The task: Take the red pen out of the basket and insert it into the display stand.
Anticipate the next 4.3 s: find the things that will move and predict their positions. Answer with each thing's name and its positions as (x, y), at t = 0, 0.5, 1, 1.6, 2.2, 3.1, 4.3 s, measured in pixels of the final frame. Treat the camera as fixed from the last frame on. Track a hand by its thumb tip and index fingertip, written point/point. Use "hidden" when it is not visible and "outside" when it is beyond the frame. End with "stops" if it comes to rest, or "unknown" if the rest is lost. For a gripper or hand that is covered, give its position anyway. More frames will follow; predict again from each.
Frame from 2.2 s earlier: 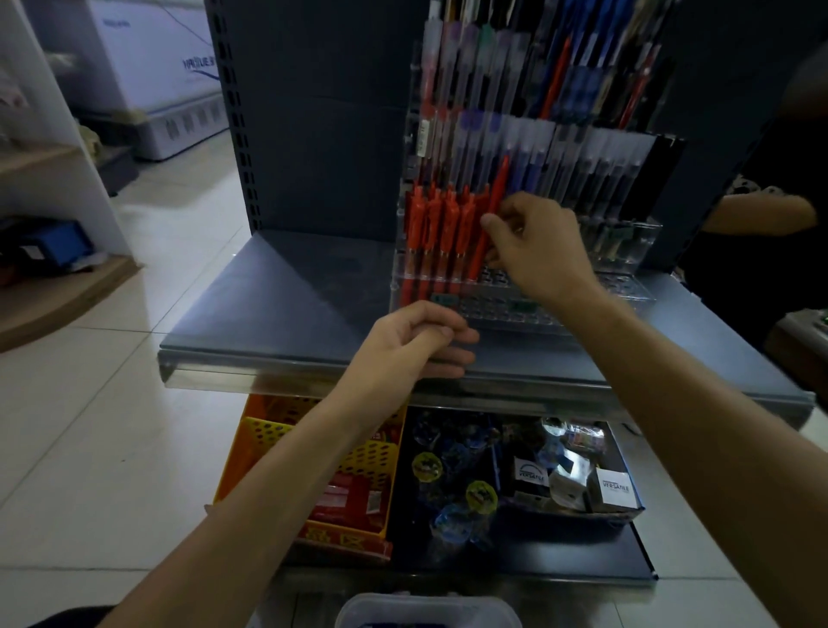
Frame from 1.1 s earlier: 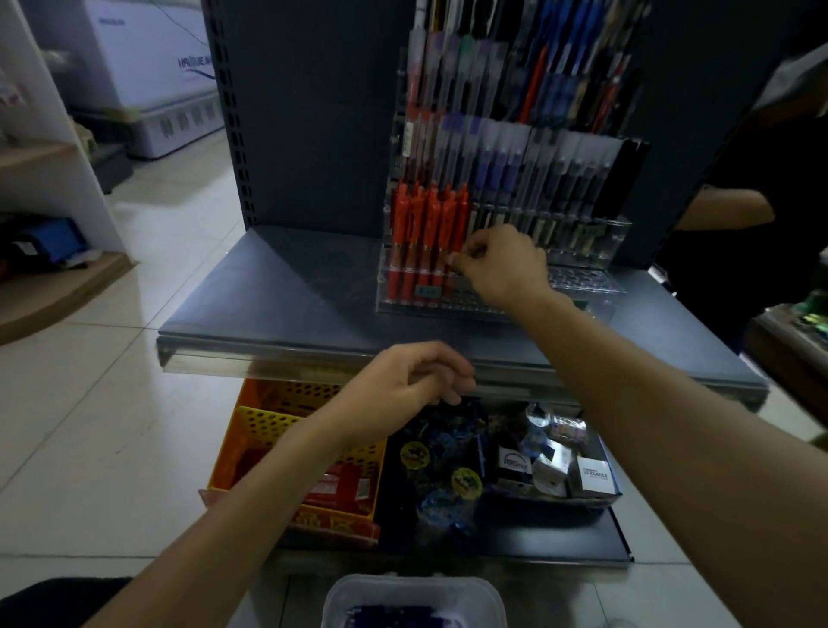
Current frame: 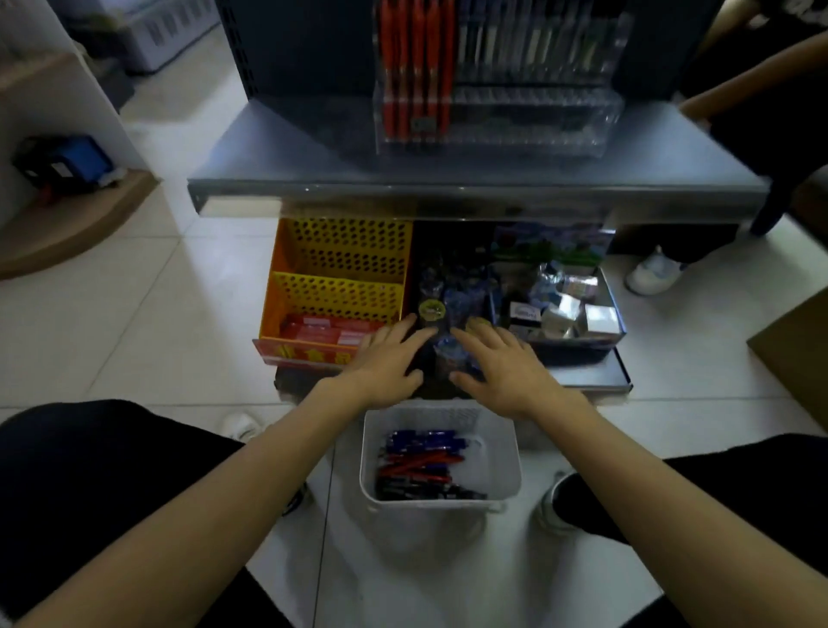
bunch of red pens: (419, 465) (419, 465) (419, 465) (431, 458) (432, 463) (431, 449) (419, 439)
left hand: (422, 368)/(435, 321) (406, 457)/(421, 410) (418, 473)/(426, 439) (409, 466)/(415, 452) (427, 465)/(426, 463) (413, 444)/(413, 444) (429, 433)/(436, 442)
right hand: (450, 371)/(453, 322) (452, 455)/(454, 411) (450, 474)/(454, 436) (453, 471)/(464, 441) (458, 472)/(466, 450) (462, 459)/(468, 441) (462, 444)/(462, 453)

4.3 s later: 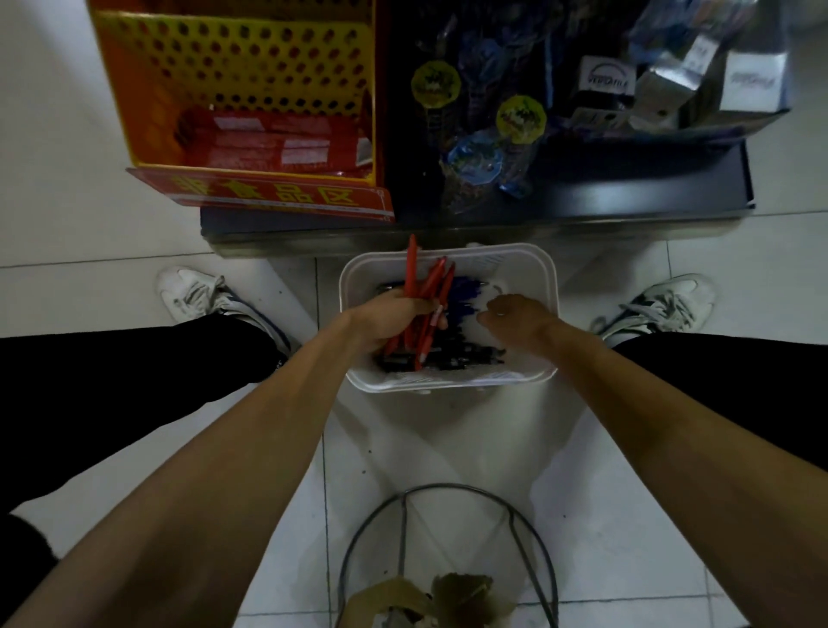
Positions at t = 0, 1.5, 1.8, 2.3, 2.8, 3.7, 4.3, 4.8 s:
bunch of red pens: (422, 308) outside hidden hidden hidden hidden hidden hidden

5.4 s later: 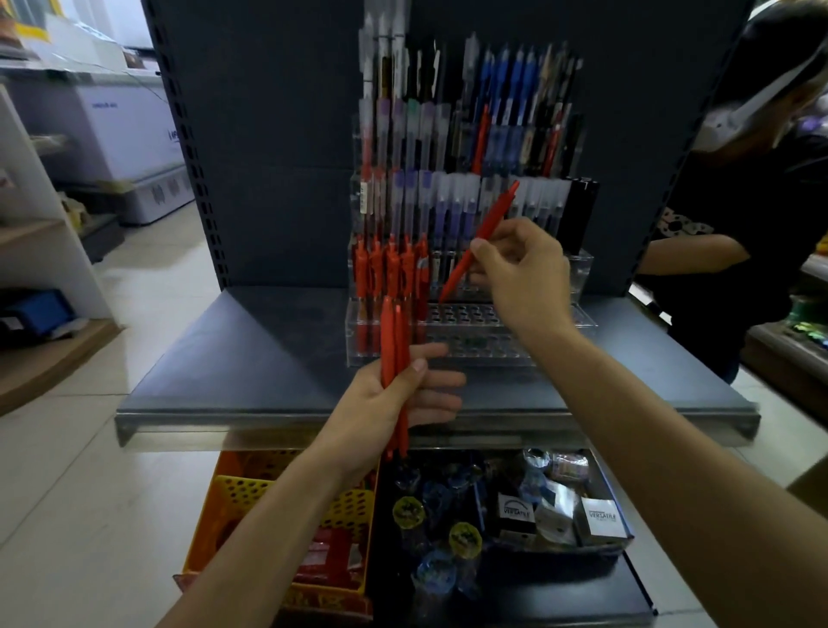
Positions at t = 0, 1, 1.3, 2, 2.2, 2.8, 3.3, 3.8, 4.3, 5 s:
bunch of red pens: (395, 373) (403, 361) (402, 364) (385, 371) (374, 360) (353, 338) (388, 342) hidden hidden hidden
red pen: (479, 241) (438, 275) stops
red pen: hidden (410, 361) (413, 360) (433, 295) (459, 256) (442, 282) stops
red pen: hidden hidden hidden hidden hidden hidden hidden (431, 398) (421, 395) (483, 254)
left hand: (426, 358)/(448, 348) (421, 356)/(447, 347) (423, 359)/(445, 350) (414, 365)/(431, 361) (398, 347)/(418, 340) (378, 329)/(396, 331) (397, 346)/(423, 327) (448, 404)/(464, 396) (435, 397)/(454, 392) (407, 398)/(443, 388)
right hand: (477, 237)/(479, 239) (455, 299)/(449, 304) (425, 343)/(417, 356) (428, 303)/(425, 308) (450, 265)/(451, 269) (430, 303)/(444, 313) (453, 312)/(452, 304) (429, 384)/(438, 387) (441, 389)/(419, 360) (468, 263)/(469, 269)

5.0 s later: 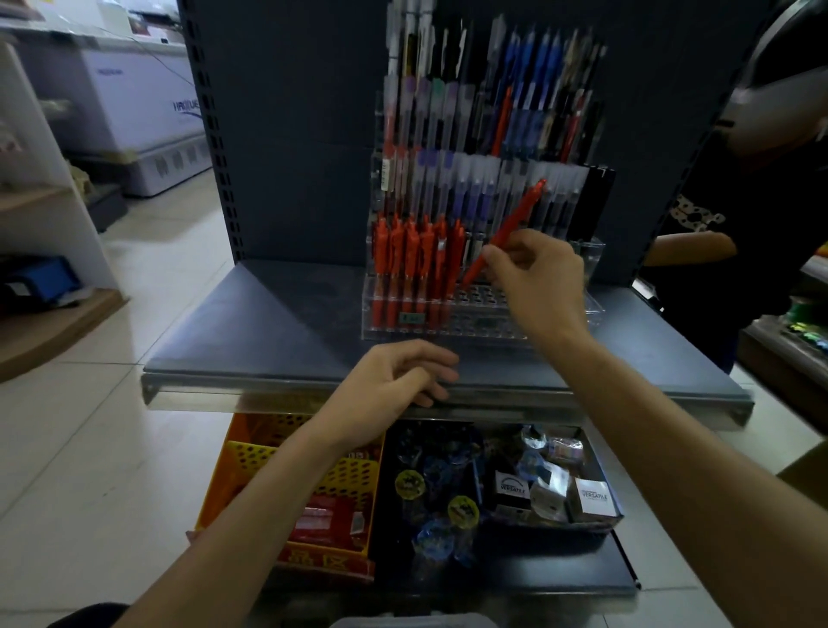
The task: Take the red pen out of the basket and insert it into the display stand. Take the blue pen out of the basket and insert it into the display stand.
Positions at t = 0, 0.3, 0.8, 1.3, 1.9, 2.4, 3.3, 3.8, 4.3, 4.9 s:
red pen: (502, 234) (465, 261) (457, 274) (454, 264) stops
bunch of blue pens: hidden hidden outside outside outside outside outside outside (434, 587) (487, 467)
left hand: (422, 369)/(457, 362) (426, 381)/(458, 375) (437, 411)/(466, 406) (424, 493)/(439, 459) outside outside outside outside (454, 584)/(466, 568) (516, 462)/(527, 436)
right hand: (486, 243)/(486, 250) (448, 278)/(459, 296) (446, 276)/(460, 290) (458, 439)/(454, 432) outside/(443, 623) outside outside outside (467, 562)/(461, 599) (527, 414)/(518, 424)

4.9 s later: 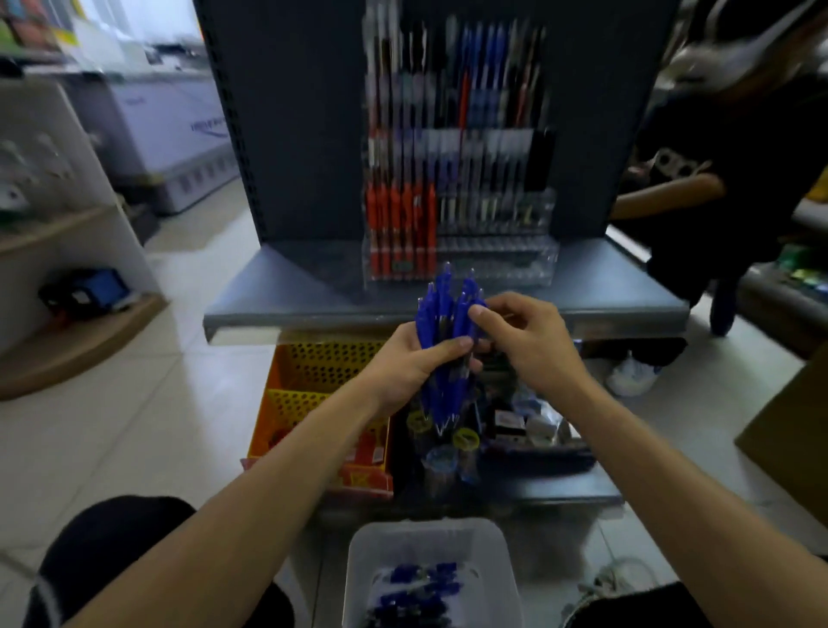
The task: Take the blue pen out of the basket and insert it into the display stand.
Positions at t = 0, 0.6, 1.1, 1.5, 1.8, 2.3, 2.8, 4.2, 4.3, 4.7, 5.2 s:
bunch of blue pens: (446, 344) (422, 321) (416, 286) (415, 296) (409, 292) (405, 296) (404, 307) (414, 290) (417, 291) (413, 318) (409, 310)
blue pen: hidden (456, 285) (461, 184) (446, 204) (442, 213) stops
blue pen: hidden hidden hidden hidden hidden hidden (429, 291) (445, 217) stops
blue pen: hidden hidden hidden hidden hidden hidden hidden hidden hidden (437, 298) (465, 186)
left hand: (468, 342)/(477, 327) (444, 313)/(449, 313) (450, 273)/(433, 295) (432, 284)/(441, 284) (425, 281)/(434, 278) (422, 289)/(433, 287) (422, 297)/(435, 293) (431, 286)/(440, 283) (432, 284)/(444, 284) (430, 305)/(445, 301) (427, 298)/(439, 303)
right hand: (472, 306)/(467, 315) (453, 274)/(453, 279) (463, 173)/(464, 179) (439, 209)/(446, 212) (437, 219)/(443, 227) (427, 242)/(424, 253) (426, 274)/(430, 279) (453, 229)/(449, 240) (446, 248)/(437, 272) (438, 289)/(431, 294) (468, 178)/(464, 184)

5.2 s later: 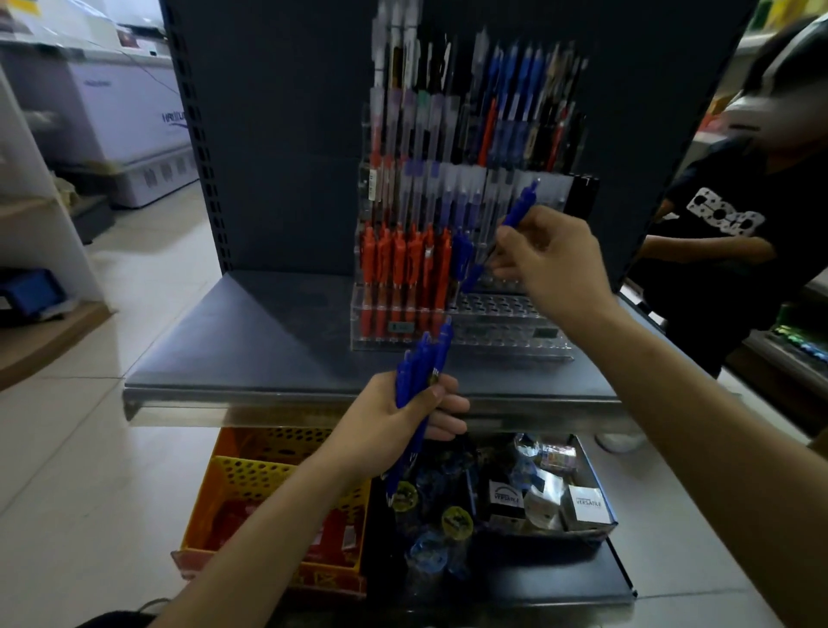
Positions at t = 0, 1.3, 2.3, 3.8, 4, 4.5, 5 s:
bunch of blue pens: (417, 401) (426, 406) (433, 381) (463, 443) (440, 435) (422, 365) (410, 352)
blue pen: (499, 237) (463, 280) stops
blue pen: hidden (450, 376) (502, 227) (474, 261) stops
blue pen: hidden hidden hidden (488, 427) (513, 382) (518, 226) (480, 266)
left hand: (441, 383)/(454, 388) (456, 389)/(470, 381) (462, 356)/(473, 374) (493, 439)/(510, 421) (475, 420)/(484, 405) (446, 349)/(460, 335) (429, 337)/(448, 321)
right hand: (504, 227)/(497, 234) (473, 360)/(459, 367) (507, 215)/(505, 225) (487, 425)/(475, 415) (520, 364)/(514, 363) (522, 213)/(517, 219) (467, 273)/(476, 281)

